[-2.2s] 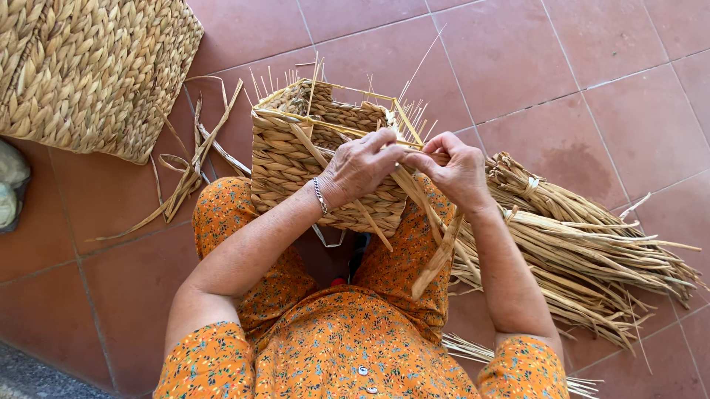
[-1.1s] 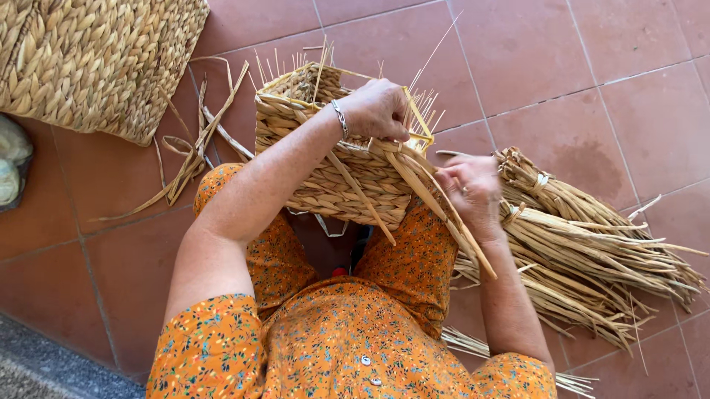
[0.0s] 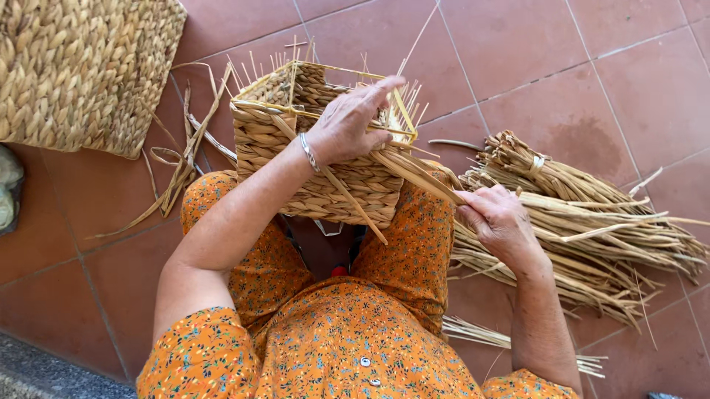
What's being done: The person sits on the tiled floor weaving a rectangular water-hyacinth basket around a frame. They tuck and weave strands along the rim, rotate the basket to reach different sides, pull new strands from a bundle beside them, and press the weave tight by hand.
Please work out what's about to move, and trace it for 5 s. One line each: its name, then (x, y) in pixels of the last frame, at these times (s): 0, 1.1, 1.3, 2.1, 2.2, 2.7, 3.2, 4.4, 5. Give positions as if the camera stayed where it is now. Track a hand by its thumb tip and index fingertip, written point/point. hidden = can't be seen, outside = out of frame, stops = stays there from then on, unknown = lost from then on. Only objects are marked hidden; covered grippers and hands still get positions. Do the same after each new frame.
working strands of dried water hyacinth: (444, 191) (417, 85) (410, 92) (489, 169) (480, 204) (380, 180) (381, 175) (440, 159) (464, 162)
left hand: (388, 134)/(400, 80) (370, 153)/(388, 144) (351, 92)/(357, 88) (390, 150)/(398, 150) (393, 148)/(396, 149) (399, 145)/(380, 140) (408, 121)/(413, 149) (379, 76)/(391, 97) (377, 140)/(376, 133)
right hand: (459, 208)/(458, 193) (397, 149)/(403, 143) (398, 164)/(402, 153) (426, 178)/(423, 161) (430, 158)/(421, 146) (407, 163)/(403, 141) (419, 139)/(422, 146) (462, 154)/(462, 136) (549, 169)/(531, 169)

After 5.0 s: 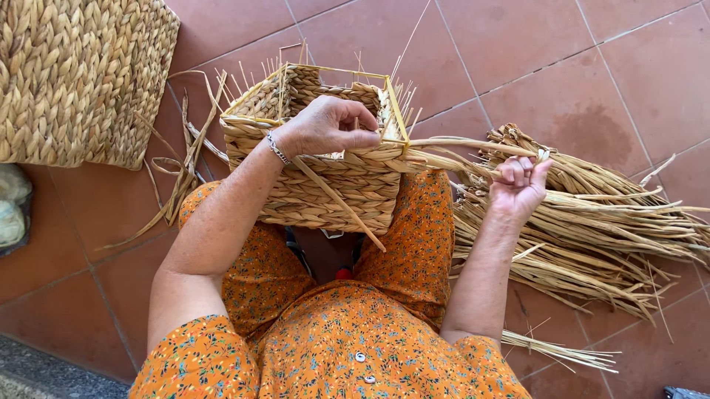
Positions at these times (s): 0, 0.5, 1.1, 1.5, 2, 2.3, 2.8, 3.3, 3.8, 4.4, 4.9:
unfinished woven basket with yellow wire frame: (314, 149) (317, 148) (320, 144) (321, 142) (314, 141) (317, 133) (299, 139) (241, 131) (284, 127) (381, 134) (375, 129)
working strands of dried water hyacinth: (466, 157) (457, 156) (439, 174) (441, 165) (445, 167) (451, 137) (435, 138) (298, 128) (281, 124) (381, 148) (376, 144)
left hand: (374, 140)/(373, 132) (384, 150)/(379, 140) (386, 129)/(378, 128) (384, 120)/(384, 77) (402, 138)/(397, 136) (407, 131)/(404, 137) (395, 128)/(376, 135) (215, 124)/(215, 96) (190, 125)/(189, 102) (287, 139)/(290, 122) (290, 134)/(293, 122)
right hand: (556, 160)/(537, 161) (484, 177)/(488, 174) (420, 161)/(427, 160) (436, 156)/(439, 149) (430, 177)/(438, 167) (447, 125)/(451, 119) (432, 130)/(431, 131) (366, 104)/(389, 79) (383, 94)/(398, 88) (476, 130)/(489, 126) (337, 142)/(337, 136)

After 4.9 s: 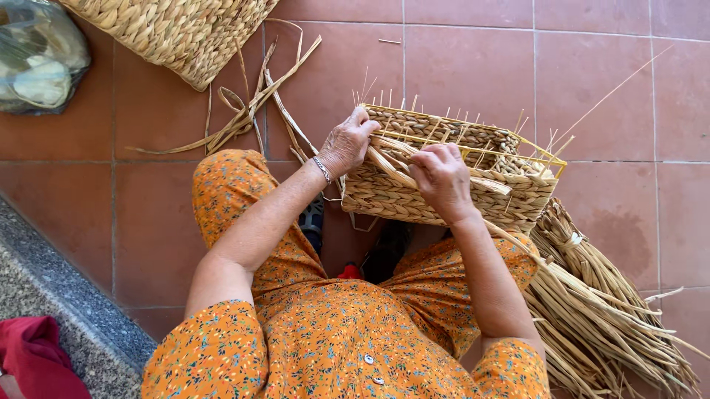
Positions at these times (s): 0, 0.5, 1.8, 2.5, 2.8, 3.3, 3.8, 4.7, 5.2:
working strands of dried water hyacinth: (444, 180) (449, 179) (437, 170) (431, 180) (447, 188) (447, 186) (453, 200) (481, 190) (472, 183)
left hand: (366, 135)/(375, 126) (381, 146)/(390, 132) (382, 151)/(381, 147) (379, 142)/(377, 139) (381, 135)/(377, 112) (363, 165)/(361, 134) (382, 154)/(382, 135) (385, 154)/(407, 149) (404, 159)/(404, 148)
right hand: (411, 163)/(415, 158) (407, 146)/(412, 144) (401, 146)/(410, 135) (392, 156)/(406, 160) (424, 179)/(437, 186) (453, 178)/(468, 184) (452, 190)/(468, 195) (418, 172)/(428, 171) (422, 160)/(431, 158)

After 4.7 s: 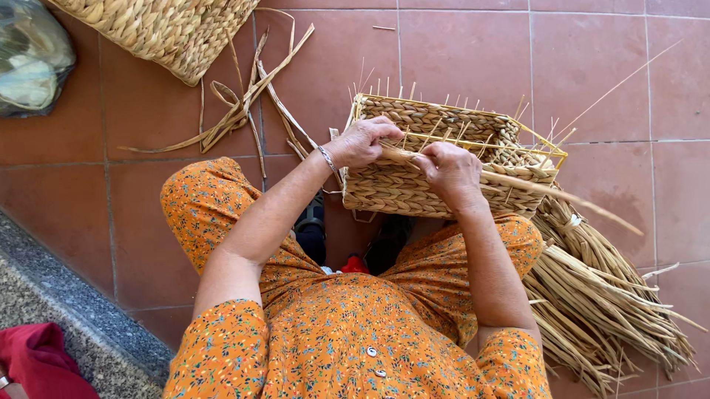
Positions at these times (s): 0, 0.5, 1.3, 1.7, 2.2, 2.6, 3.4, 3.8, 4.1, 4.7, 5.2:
working strands of dried water hyacinth: (477, 174) (467, 167) (463, 186) (461, 186) (462, 168) (468, 172) (465, 176) (464, 182) (506, 126) (487, 154) (490, 172)
left hand: (380, 142)/(401, 135) (398, 146)/(398, 135) (391, 136)/(390, 123) (398, 141)/(401, 137) (402, 171)/(412, 142) (394, 155)/(394, 151) (405, 142)/(412, 132) (408, 147)/(416, 142) (414, 150)/(414, 142) (414, 154)/(414, 146) (407, 158)/(416, 152)
right hand: (413, 159)/(424, 157) (416, 146)/(426, 144) (406, 155)/(421, 160) (404, 180)/(413, 173) (417, 141)/(420, 137) (412, 152)/(426, 148) (441, 164)/(453, 160) (438, 179)/(443, 174) (444, 149)/(443, 151) (421, 175)/(419, 170) (428, 160)/(445, 153)

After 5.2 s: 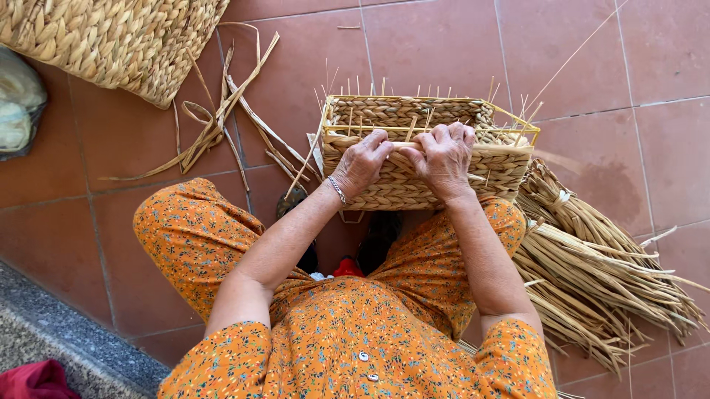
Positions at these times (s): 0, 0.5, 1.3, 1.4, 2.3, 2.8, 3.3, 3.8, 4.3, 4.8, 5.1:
working strands of dried water hyacinth: (466, 155) (468, 184) (476, 161) (479, 152) (468, 169) (465, 176) (468, 176) (496, 129) (431, 111) (487, 139) (489, 156)
left hand: (382, 151)/(390, 144) (391, 140)/(392, 118) (395, 156)/(402, 148) (397, 148)/(397, 145) (399, 155)/(405, 142) (393, 148)/(394, 147) (402, 143)/(403, 125) (411, 151)/(412, 143) (406, 138)/(400, 124) (418, 146)/(415, 145) (401, 162)/(403, 158)
right hand: (402, 150)/(419, 142) (413, 157)/(425, 155) (421, 153)/(426, 156) (427, 148)/(428, 149) (421, 142)/(424, 137) (406, 147)/(426, 148) (425, 165)/(438, 162) (452, 142)/(453, 133) (416, 142)/(418, 139) (439, 144)/(444, 136) (421, 144)/(442, 146)

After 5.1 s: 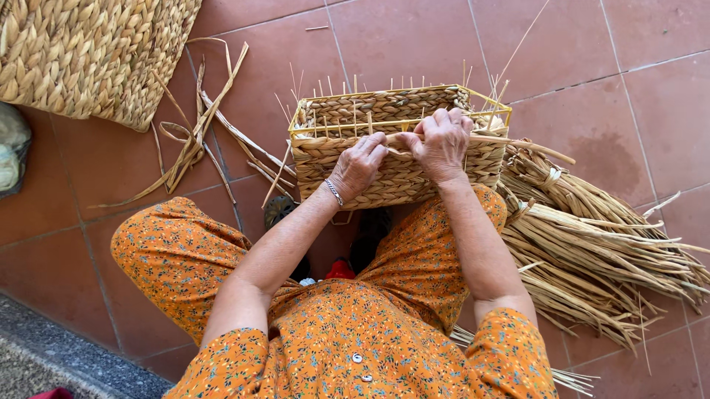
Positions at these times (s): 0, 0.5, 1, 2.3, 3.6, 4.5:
working strands of dried water hyacinth: (466, 139) (453, 150) (450, 147) (448, 154) (444, 154) (441, 163)
left hand: (378, 155)/(380, 151) (383, 122)/(387, 116) (386, 143)/(391, 126) (390, 120)/(387, 126) (422, 131)/(426, 139) (389, 151)/(387, 139)
right hand: (396, 135)/(418, 134) (414, 153)/(422, 148) (409, 153)/(407, 151) (399, 156)/(402, 150) (417, 157)/(422, 150) (422, 147)/(427, 144)

